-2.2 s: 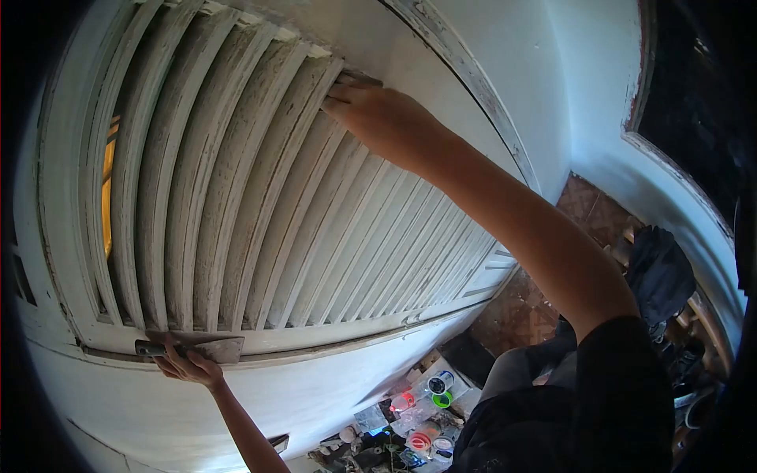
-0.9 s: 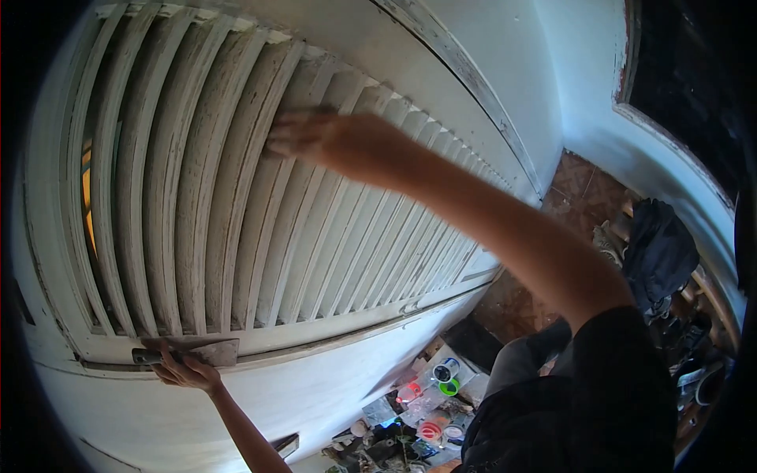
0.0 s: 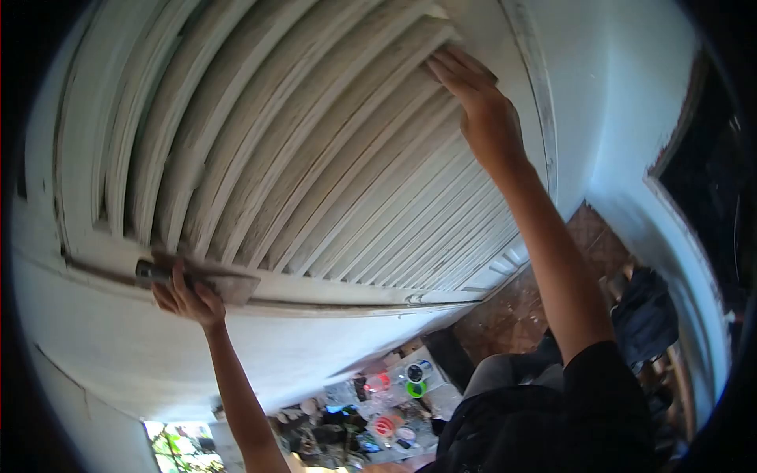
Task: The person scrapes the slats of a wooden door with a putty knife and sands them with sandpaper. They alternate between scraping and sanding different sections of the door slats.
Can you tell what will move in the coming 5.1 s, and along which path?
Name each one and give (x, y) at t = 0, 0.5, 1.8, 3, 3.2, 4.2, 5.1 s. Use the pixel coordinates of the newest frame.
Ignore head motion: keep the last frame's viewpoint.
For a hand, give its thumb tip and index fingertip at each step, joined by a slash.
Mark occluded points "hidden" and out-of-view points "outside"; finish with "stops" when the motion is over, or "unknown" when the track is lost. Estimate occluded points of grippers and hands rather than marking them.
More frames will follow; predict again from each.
putty knife with black handle: (203, 281) (204, 282) (195, 282) (334, 344) (359, 353) (350, 315) (347, 330)
folded brown sandpaper: (468, 61) (437, 71) hidden (526, 296) (482, 220) (357, 162) (351, 165)
left hand: (197, 285)/(177, 261) (197, 281)/(182, 258) (197, 286)/(182, 263) (317, 341)/(312, 333) (343, 345)/(345, 337) (328, 324)/(325, 312) (320, 335)/(324, 313)
right hand: (472, 93)/(434, 62) (429, 102)/(406, 72) (595, 363)/(602, 366) (531, 299)/(531, 289) (488, 232)/(482, 214) (350, 182)/(348, 167) (333, 174)/(339, 164)

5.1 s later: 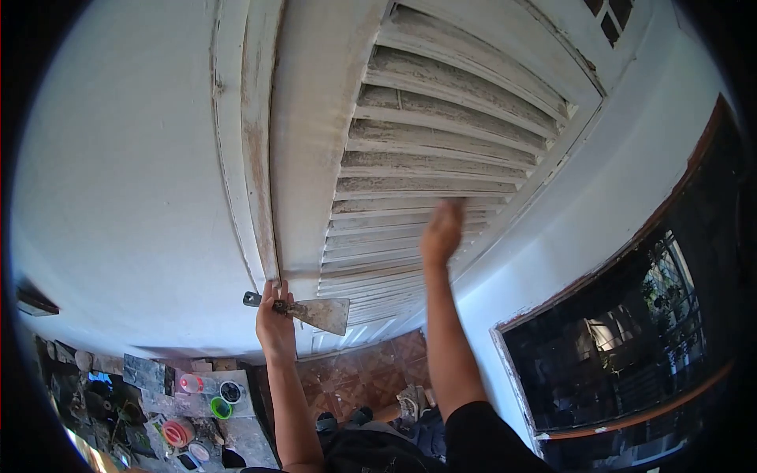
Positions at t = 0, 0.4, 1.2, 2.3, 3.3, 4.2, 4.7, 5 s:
putty knife with black handle: (299, 310) (298, 314) (303, 295) (300, 297) (306, 296) (296, 304) (298, 303) (303, 304)
folded brown sandpaper: (453, 209) (486, 209) (442, 205) (391, 208) (416, 211) (504, 206) (458, 207) (482, 206)
left hand: (270, 300)/(271, 281) (267, 304)/(270, 282) (272, 293)/(269, 278) (272, 291)/(270, 275) (271, 284)/(280, 281) (263, 302)/(265, 280) (269, 299)/(266, 283) (272, 297)/(268, 280)
right hand: (438, 202)/(440, 200) (468, 205)/(472, 197) (435, 225)/(432, 206) (379, 226)/(380, 208) (396, 220)/(400, 203) (497, 212)/(500, 200) (449, 221)/(450, 200) (472, 219)/(478, 200)

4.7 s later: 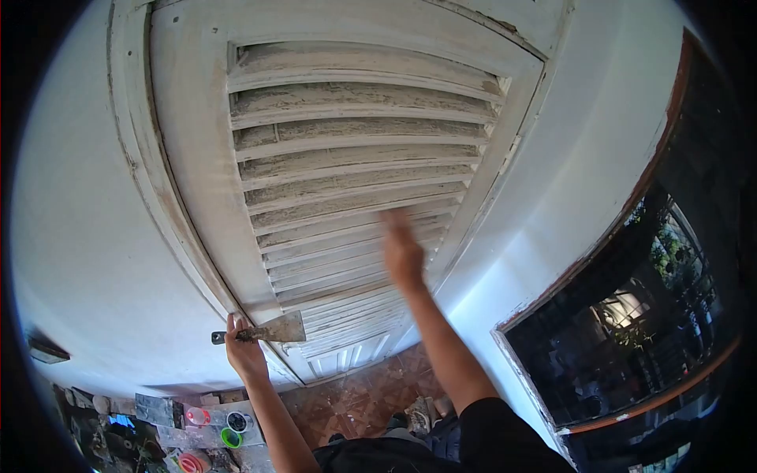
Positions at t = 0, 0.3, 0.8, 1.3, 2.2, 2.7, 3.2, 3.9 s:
folded brown sandpaper: (396, 219) (420, 213) (330, 230) (419, 218) (284, 241) (363, 227) (412, 239) (279, 142)
right hand: (390, 235)/(384, 213) (411, 228)/(414, 207) (313, 249)/(312, 227) (401, 229)/(411, 207) (280, 258)/(273, 239) (348, 233)/(351, 216) (414, 257)/(410, 237) (288, 169)/(260, 144)

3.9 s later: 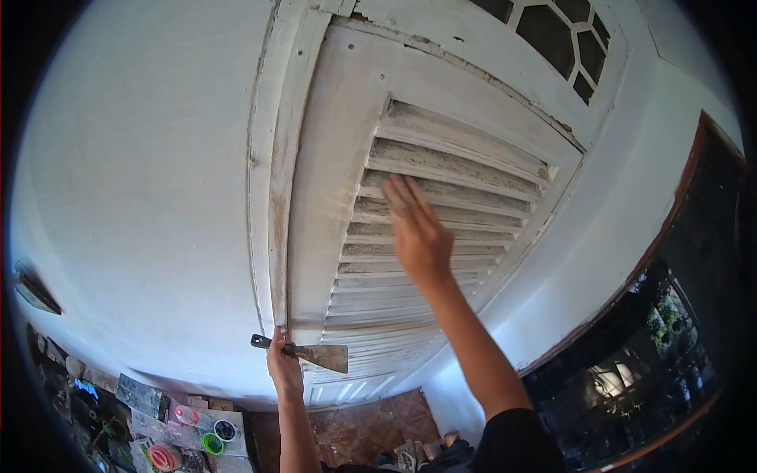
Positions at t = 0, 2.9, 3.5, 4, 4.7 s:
folded brown sandpaper: (402, 189) hidden (498, 277) (433, 271) (453, 303)
left hand: (278, 340)/(278, 327) (296, 323)/(292, 316) (285, 330)/(286, 324) (292, 342)/(279, 327) (282, 330)/(286, 321)
right hand: (401, 213)/(388, 187) outside (499, 293)/(502, 279) (420, 269)/(421, 263) (455, 320)/(459, 306)

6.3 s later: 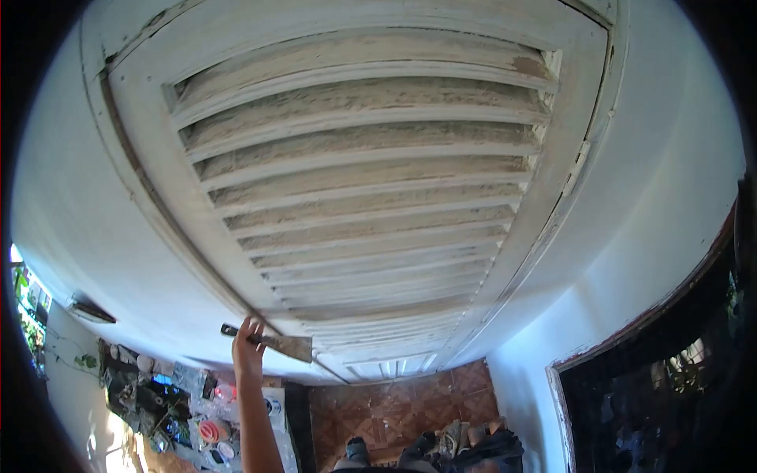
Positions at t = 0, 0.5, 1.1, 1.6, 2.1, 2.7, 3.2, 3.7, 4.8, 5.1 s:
putty knife with black handle: (270, 342) (332, 392) (320, 409) (253, 357) (257, 354) (345, 406) (333, 366) (397, 290) (339, 377) (343, 377)
folded brown sandpaper: hidden (383, 415) (418, 434) (446, 448) hidden hidden hidden (384, 315) (270, 407) (116, 272)
left hand: (247, 330)/(249, 315) (347, 404)/(348, 389) (333, 422)/(338, 417) (250, 339)/(230, 312) (254, 334)/(237, 311) (353, 416)/(354, 392) (329, 384)/(341, 366) (217, 271)/(210, 252) (269, 402)/(289, 400) (117, 262)/(117, 243)
right hand: (474, 460)/(478, 457) (389, 415)/(395, 408) (415, 429)/(417, 428) (444, 448)/(458, 441) outside (351, 407)/(351, 399) (316, 374)/(324, 360) (398, 378)/(431, 349) (341, 418)/(340, 399) (332, 410)/(332, 375)

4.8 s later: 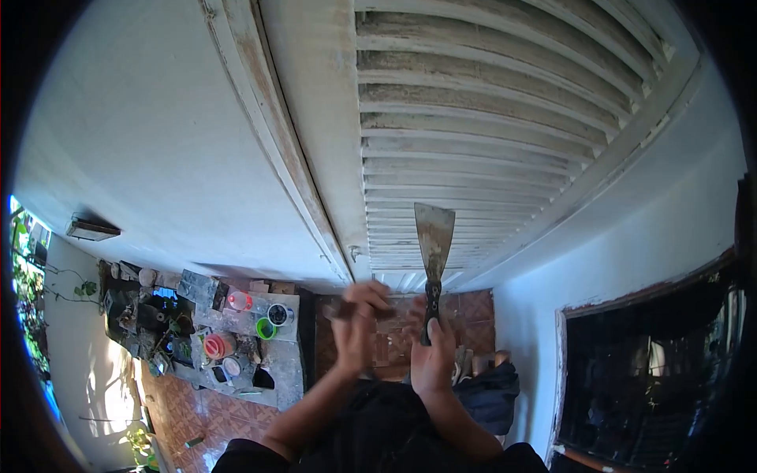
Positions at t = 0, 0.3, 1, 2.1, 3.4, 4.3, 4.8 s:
putty knife with black handle: (433, 272) (459, 268) (428, 168) (396, 148) (430, 275) (437, 222) (407, 190)
folded brown sandpaper: (358, 311) (164, 100) hidden hidden outside hidden hidden
left hand: (363, 302)/(380, 300) (175, 79)/(183, 53) unknown
right hand: (435, 321)/(428, 299) (446, 308)/(440, 267) (416, 191)/(427, 175) (398, 162)/(371, 185) (415, 295)/(438, 273) (459, 257)/(442, 224) (430, 219)/(408, 190)

